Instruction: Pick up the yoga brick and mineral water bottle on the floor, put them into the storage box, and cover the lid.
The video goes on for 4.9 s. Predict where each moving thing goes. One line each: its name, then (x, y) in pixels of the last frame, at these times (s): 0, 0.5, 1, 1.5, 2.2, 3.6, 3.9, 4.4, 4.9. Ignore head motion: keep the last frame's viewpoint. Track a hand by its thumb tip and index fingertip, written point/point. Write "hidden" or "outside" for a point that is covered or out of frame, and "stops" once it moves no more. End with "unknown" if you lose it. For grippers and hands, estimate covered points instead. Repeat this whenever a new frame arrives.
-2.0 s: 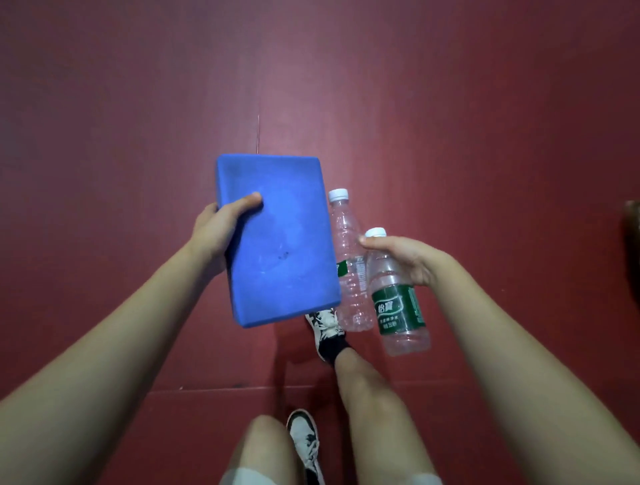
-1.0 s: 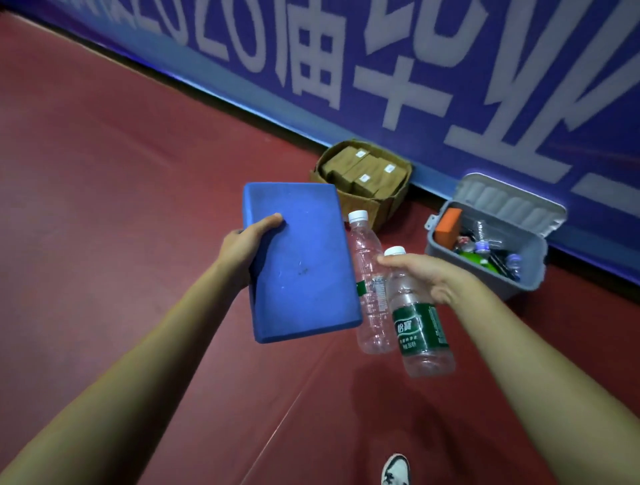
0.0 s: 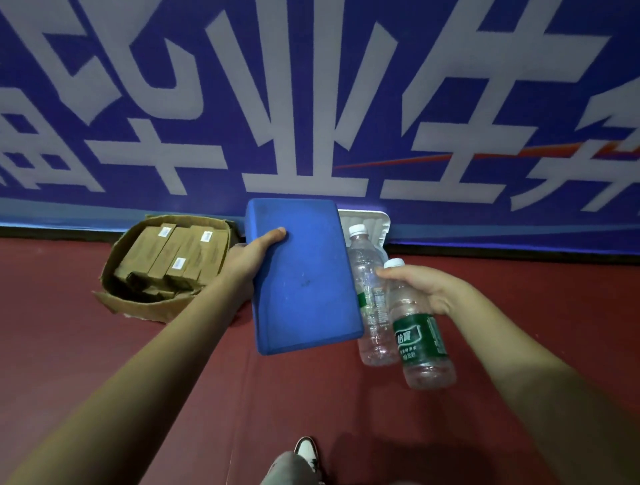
blue yoga brick: (303, 275) (341, 214) (335, 207) (312, 246) (314, 242) (358, 294) stops
tall clear water bottle with green label: (371, 297) (382, 230) (366, 223) (339, 260) (330, 260) stops
short clear water bottle with green label: (416, 327) (413, 276) (389, 272) (361, 303) (360, 274) stops
white storage box lid: (366, 224) (366, 224) (366, 224) (366, 224) (366, 224) (366, 224) (366, 224) (341, 223) (340, 232)
left hand: (287, 226)/(277, 241) (330, 185)/(316, 204) (330, 188)/(314, 204) (311, 232)/(295, 243) (314, 234)/(300, 240) (337, 288)/(329, 291) (339, 288)/(330, 289) (332, 216)/(328, 209) (328, 219)/(323, 219)
right hand: (372, 278)/(376, 286) (382, 221)/(387, 227) (365, 220)/(368, 224) (340, 259)/(342, 259) (357, 264)/(360, 264) (373, 289)/(381, 290) (375, 287)/(385, 287) (365, 222)/(368, 214) (359, 223)/(360, 221)

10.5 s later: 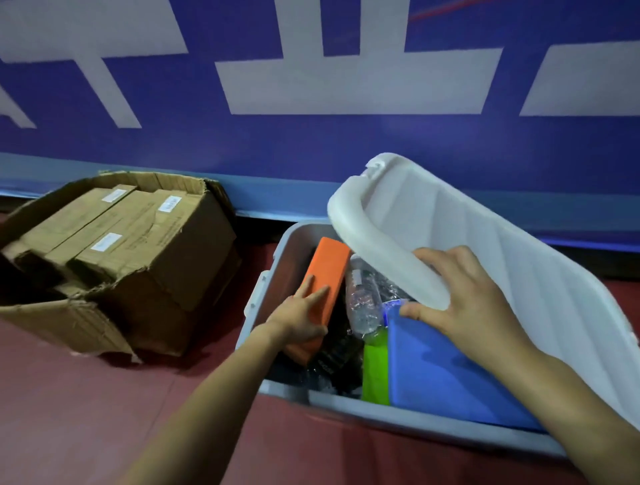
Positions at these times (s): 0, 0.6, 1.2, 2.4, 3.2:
white storage box lid: (490, 280) (427, 321) (406, 320) (405, 318) (411, 321)
left hand: (323, 332)/(326, 284) (266, 315)/(260, 305) (286, 300)/(287, 279) (281, 294)/(268, 311) (290, 277)/(292, 267)
right hand: (395, 307)/(405, 254) (289, 420)/(290, 351) (556, 344)/(565, 319) (540, 331)/(579, 318) (529, 318)/(531, 304)

